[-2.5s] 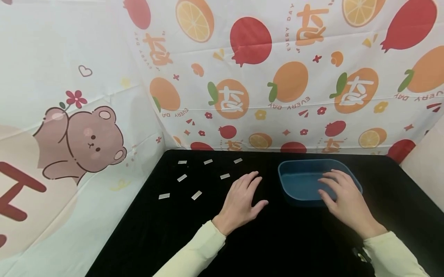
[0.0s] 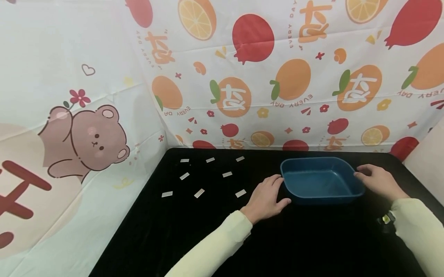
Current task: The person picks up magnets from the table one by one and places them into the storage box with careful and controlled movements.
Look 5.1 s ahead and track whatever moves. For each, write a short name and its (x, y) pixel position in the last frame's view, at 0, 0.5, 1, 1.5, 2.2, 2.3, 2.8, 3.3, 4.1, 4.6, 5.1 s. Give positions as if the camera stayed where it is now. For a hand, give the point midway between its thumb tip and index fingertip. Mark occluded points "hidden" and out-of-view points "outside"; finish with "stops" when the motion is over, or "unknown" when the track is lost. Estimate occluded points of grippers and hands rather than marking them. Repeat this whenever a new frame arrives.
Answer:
blue plastic storage box: (322, 179) (322, 179) (322, 180) (321, 179) (318, 178) (317, 178) (310, 178) (300, 179) (286, 181) (281, 183) (282, 183)
left hand: (276, 189) (276, 190) (275, 190) (270, 189) (259, 187) (257, 186) (244, 187) (232, 187) (224, 191) stops
right hand: (346, 172) (345, 177) (344, 177) (345, 177) (344, 177) (343, 177) (337, 178) (326, 179) (311, 181) (306, 184) (308, 178)

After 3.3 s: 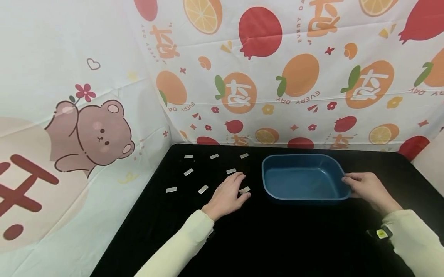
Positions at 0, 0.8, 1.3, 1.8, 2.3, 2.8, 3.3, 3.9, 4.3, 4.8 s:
blue plastic storage box: (305, 178) (292, 179) (287, 182) stops
left hand: (236, 185) (228, 189) (225, 191) (227, 191) (226, 190) (230, 187) (229, 193) (229, 191) (230, 191) (227, 189)
right hand: (332, 178) (317, 180) (312, 182) (313, 177) (310, 178) stops

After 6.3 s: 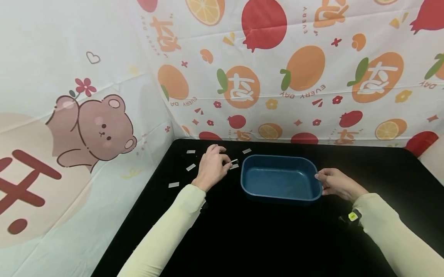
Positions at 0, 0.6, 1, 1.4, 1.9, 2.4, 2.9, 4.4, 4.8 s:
small silver rectangular magnet: (234, 161) (241, 160) (253, 155) (255, 158) (265, 163) (283, 169) (287, 169) (294, 173) (295, 176)
left hand: (219, 164) (226, 162) (238, 156) (240, 158) (251, 161) (269, 167) (274, 167) (282, 172) (285, 173)

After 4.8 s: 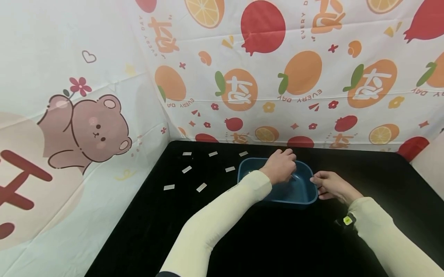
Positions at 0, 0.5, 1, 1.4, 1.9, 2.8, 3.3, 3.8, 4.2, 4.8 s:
left hand: (282, 176) (279, 180) (272, 176) (265, 169) (255, 163) (212, 155) (213, 161) (217, 160) (222, 159) (228, 154)

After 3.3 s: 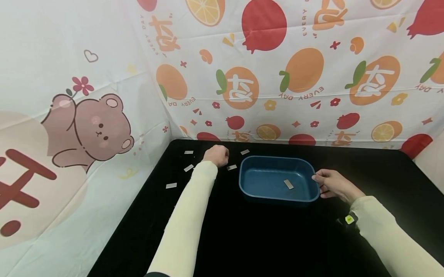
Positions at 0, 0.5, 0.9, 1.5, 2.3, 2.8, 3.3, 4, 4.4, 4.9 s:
left hand: (215, 159) (218, 158) (223, 158) (230, 153) (233, 152) (232, 154) (231, 155) (227, 155) (228, 154) (222, 157)

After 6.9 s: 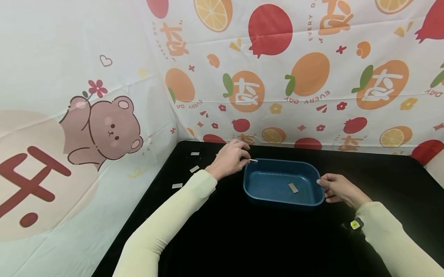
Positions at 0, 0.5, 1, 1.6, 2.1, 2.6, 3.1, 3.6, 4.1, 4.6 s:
small silver rectangular magnet: (253, 160) (258, 161) (265, 165) (269, 167) (278, 170) (285, 172) (287, 176) (289, 178) (289, 179) (284, 176)
left hand: (239, 161) (243, 161) (251, 164) (255, 167) (264, 168) (271, 170) (275, 173) (277, 176) (278, 177) (273, 174)

